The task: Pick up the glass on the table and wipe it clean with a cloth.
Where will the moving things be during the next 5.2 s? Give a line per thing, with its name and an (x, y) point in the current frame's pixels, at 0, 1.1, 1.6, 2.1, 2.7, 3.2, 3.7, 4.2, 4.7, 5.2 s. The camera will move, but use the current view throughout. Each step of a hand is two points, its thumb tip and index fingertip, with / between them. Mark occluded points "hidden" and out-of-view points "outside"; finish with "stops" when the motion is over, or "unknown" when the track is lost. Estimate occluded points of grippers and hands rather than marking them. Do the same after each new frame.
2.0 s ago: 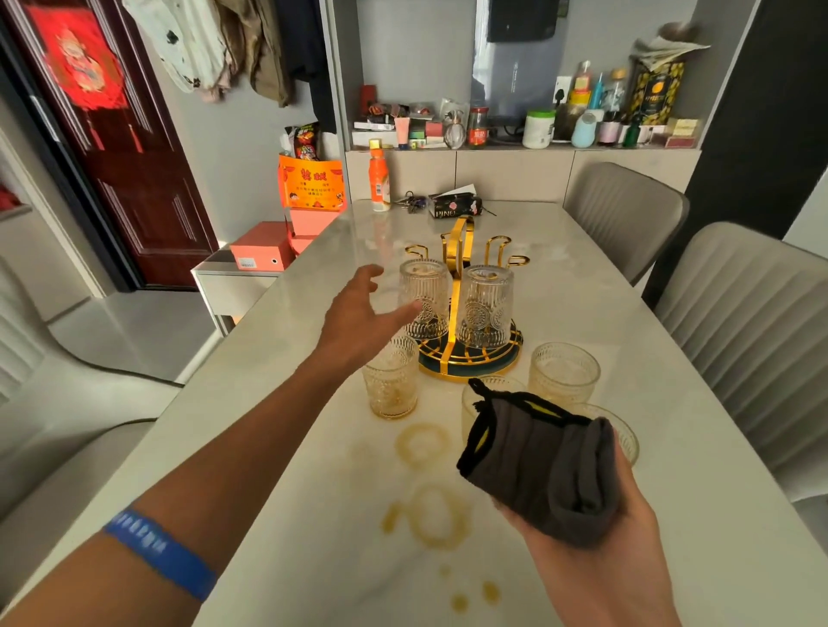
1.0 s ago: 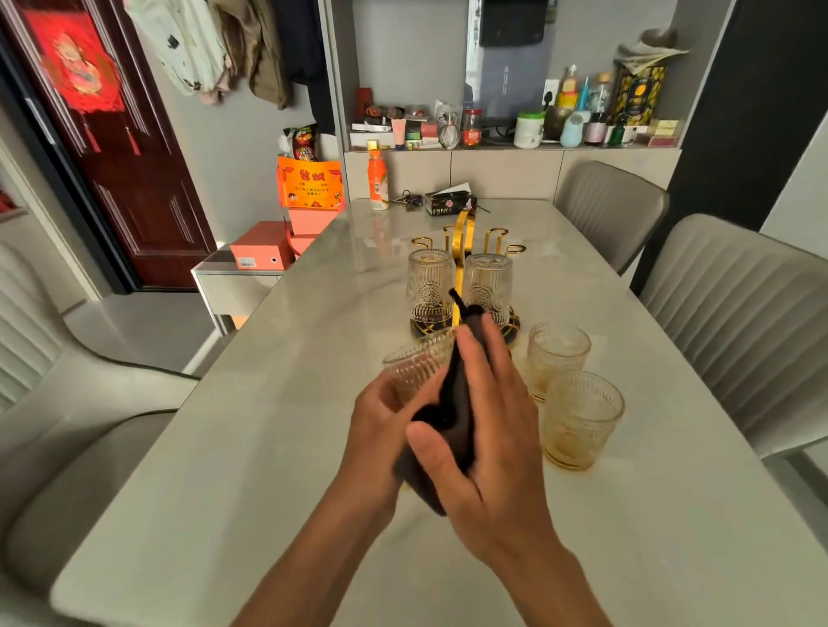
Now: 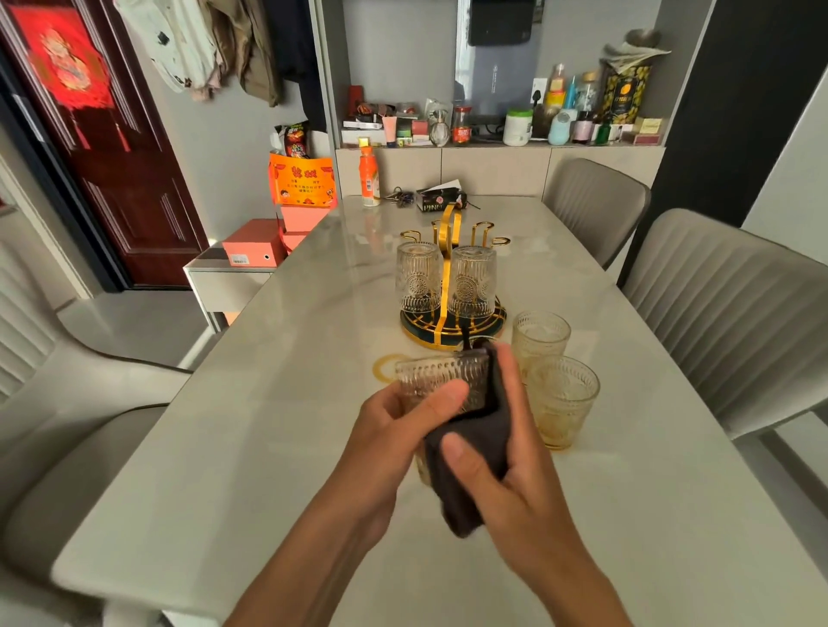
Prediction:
dark gray cloth: (471, 442) (468, 447) (453, 442) (506, 406) (506, 427) (489, 419) (486, 446) (485, 421) (492, 491) (491, 500)
embossed clear glass: (437, 398) (442, 388) (428, 396) (455, 429) (470, 412) (465, 405) (445, 412) (433, 411) (454, 445) (463, 454)
left hand: (457, 388)/(460, 382) (456, 360)/(443, 353) (432, 380)/(430, 355) (461, 392)/(455, 376) (467, 370)/(463, 346) (435, 359)/(477, 359) (458, 387)/(450, 370) (477, 468)/(455, 376) (495, 503)/(476, 391) (491, 516)/(491, 389)
right hand: (435, 446)/(493, 342) (485, 399)/(485, 347) (480, 379)/(447, 358) (529, 370)/(477, 357) (539, 391)/(515, 348) (516, 385)/(530, 327) (495, 401)/(493, 357) (465, 421)/(458, 373) (490, 525)/(422, 474) (507, 528)/(481, 527)

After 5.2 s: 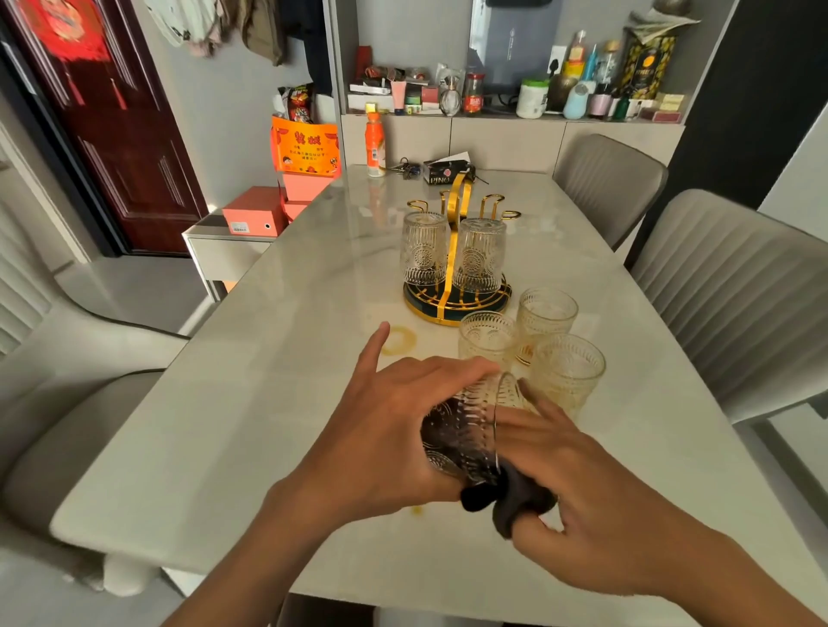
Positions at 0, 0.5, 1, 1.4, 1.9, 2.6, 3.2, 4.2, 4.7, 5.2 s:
dark gray cloth: (494, 472) (532, 419) (505, 412) (496, 389) (499, 393) (476, 379) (448, 387) (460, 377) (464, 377) (482, 388)
embossed clear glass: (466, 427) (483, 401) (469, 388) (467, 366) (455, 376) (447, 364) (426, 367) (434, 360) (435, 361) (433, 366)
left hand: (493, 488)/(498, 361) (522, 443)/(510, 337) (456, 331)/(468, 351) (445, 313)/(458, 336) (430, 325)/(443, 333) (425, 308)/(441, 323) (390, 321)/(413, 335) (423, 315)/(438, 336) (417, 306)/(419, 311) (405, 339)/(417, 316)
right hand: (509, 500)/(484, 498) (506, 451)/(480, 413) (459, 447)/(463, 399) (456, 416)/(450, 379) (468, 410)/(458, 377) (442, 424)/(439, 380) (424, 427)/(413, 391) (435, 411)/(421, 368) (426, 401)/(424, 366) (450, 406)/(445, 381)

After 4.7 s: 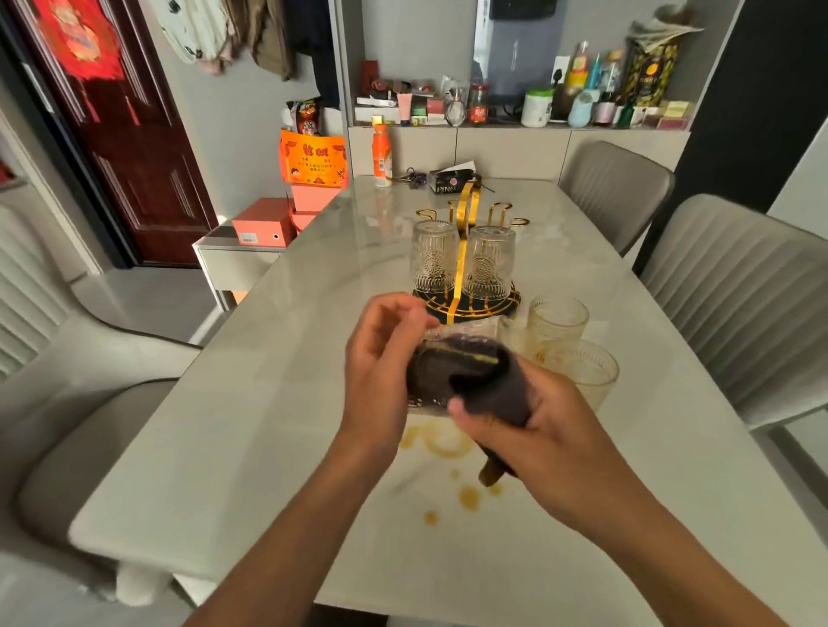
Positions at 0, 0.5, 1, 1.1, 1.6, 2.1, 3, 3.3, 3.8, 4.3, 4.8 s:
dark gray cloth: (480, 383) (500, 393) (511, 380) (481, 377) (502, 381) (526, 373) (484, 427) (500, 391) (465, 448) (495, 439) (494, 422)
embossed clear glass: (450, 367) (449, 372) (459, 355) (454, 350) (456, 368) (474, 409) (436, 375) (439, 383) (442, 378) (459, 383) (449, 398)
left hand: (431, 313)/(433, 318) (422, 345)/(432, 323) (431, 310)/(454, 316) (437, 296)/(458, 324) (447, 325)/(451, 329) (483, 419)/(480, 338) (469, 366)/(444, 342) (467, 373)/(445, 345) (466, 369)/(455, 344) (486, 389)/(473, 353) (477, 383)/(470, 375)
right hand: (443, 407)/(440, 373) (468, 411)/(463, 387) (453, 425)/(456, 385) (446, 413)/(440, 375) (461, 410)/(457, 379) (500, 410)/(491, 390) (499, 411)/(480, 350) (481, 400)/(482, 337) (470, 416)/(488, 334) (506, 380)/(505, 322) (491, 372)/(481, 326)

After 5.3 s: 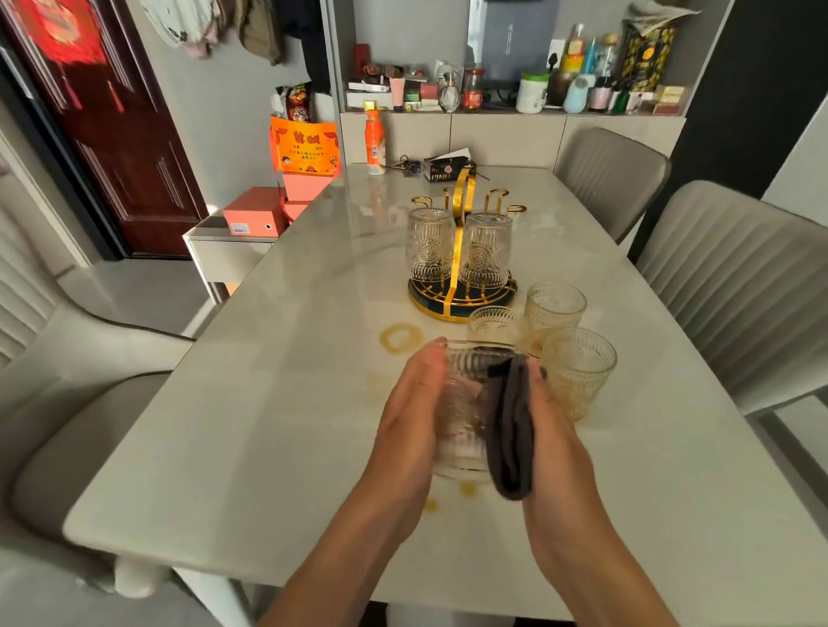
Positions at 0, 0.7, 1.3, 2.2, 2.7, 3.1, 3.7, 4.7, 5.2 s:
dark gray cloth: (508, 420) (505, 397) (495, 386) (495, 389) (520, 375) (519, 396) (518, 392) (525, 394) (511, 394)
embossed clear glass: (471, 406) (470, 380) (452, 378) (453, 359) (454, 374) (451, 346) (454, 372) (465, 362) (459, 362)
left hand: (450, 341)/(466, 342) (499, 347)/(490, 339) (501, 363)/(482, 352) (503, 347)/(482, 342) (483, 362)/(483, 338) (500, 372)/(454, 325) (448, 341)/(506, 355) (459, 341)/(545, 351) (434, 337)/(519, 348)
right hand: (521, 372)/(490, 345) (512, 365)/(537, 301) (509, 347)/(507, 293) (504, 338)/(494, 292) (527, 319)/(488, 294) (558, 347)/(522, 326) (533, 343)/(509, 324) (558, 358)/(535, 308) (512, 388)/(523, 323)

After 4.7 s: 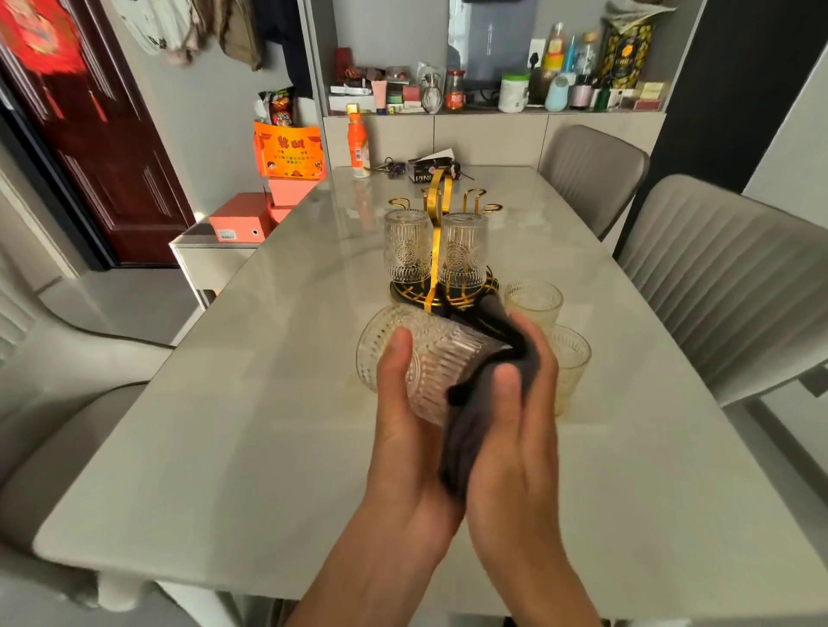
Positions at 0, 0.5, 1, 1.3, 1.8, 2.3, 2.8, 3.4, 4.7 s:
dark gray cloth: (481, 392) (467, 392) (463, 391) (501, 410) (483, 417) (487, 387) (477, 379) (454, 435) (460, 426)
embossed clear glass: (427, 362) (420, 361) (422, 371) (428, 400) (445, 428) (441, 409) (434, 399) (437, 398) (431, 400)
left hand: (419, 341)/(508, 348) (395, 337)/(481, 345) (407, 348)/(493, 366) (457, 380)/(477, 366) (470, 468)/(444, 368) (424, 342)/(433, 367) (414, 327)/(432, 360) (398, 347)/(415, 346) (384, 349)/(410, 351)
right hand: (510, 354)/(493, 305) (465, 386)/(480, 321) (480, 370)/(482, 315) (530, 350)/(473, 356) (456, 417)/(438, 391) (471, 379)/(452, 359) (466, 378)/(448, 350) (448, 400)/(435, 372) (461, 385)/(442, 370)

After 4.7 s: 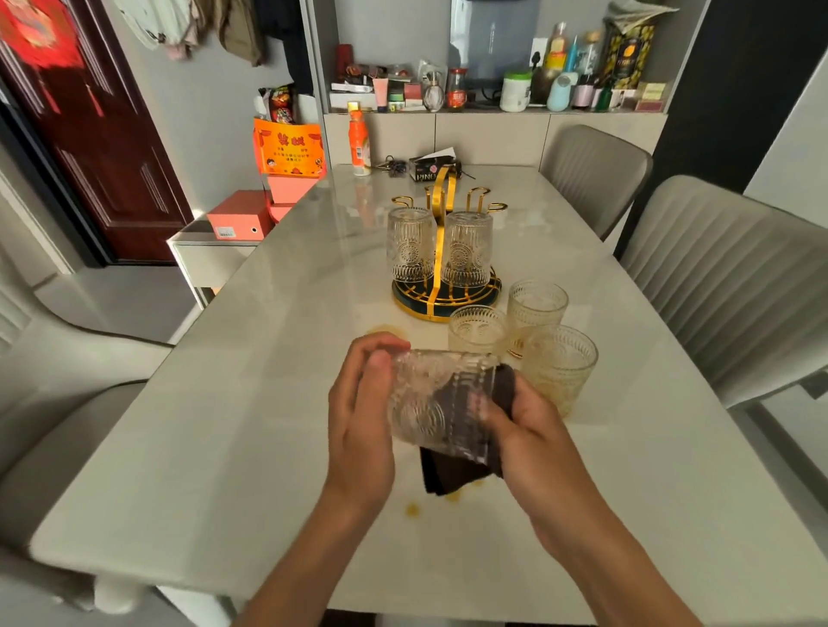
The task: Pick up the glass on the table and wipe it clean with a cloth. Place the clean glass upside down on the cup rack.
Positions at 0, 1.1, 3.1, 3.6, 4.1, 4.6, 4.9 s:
dark gray cloth: (468, 429) (475, 418) hidden hidden hidden hidden (500, 374)
embossed clear glass: (440, 403) (452, 390) hidden hidden (497, 231) stops
left hand: (392, 350)/(418, 352) (410, 345)/(428, 336) unknown
right hand: (469, 387)/(450, 373) (473, 382)/(458, 356) unknown

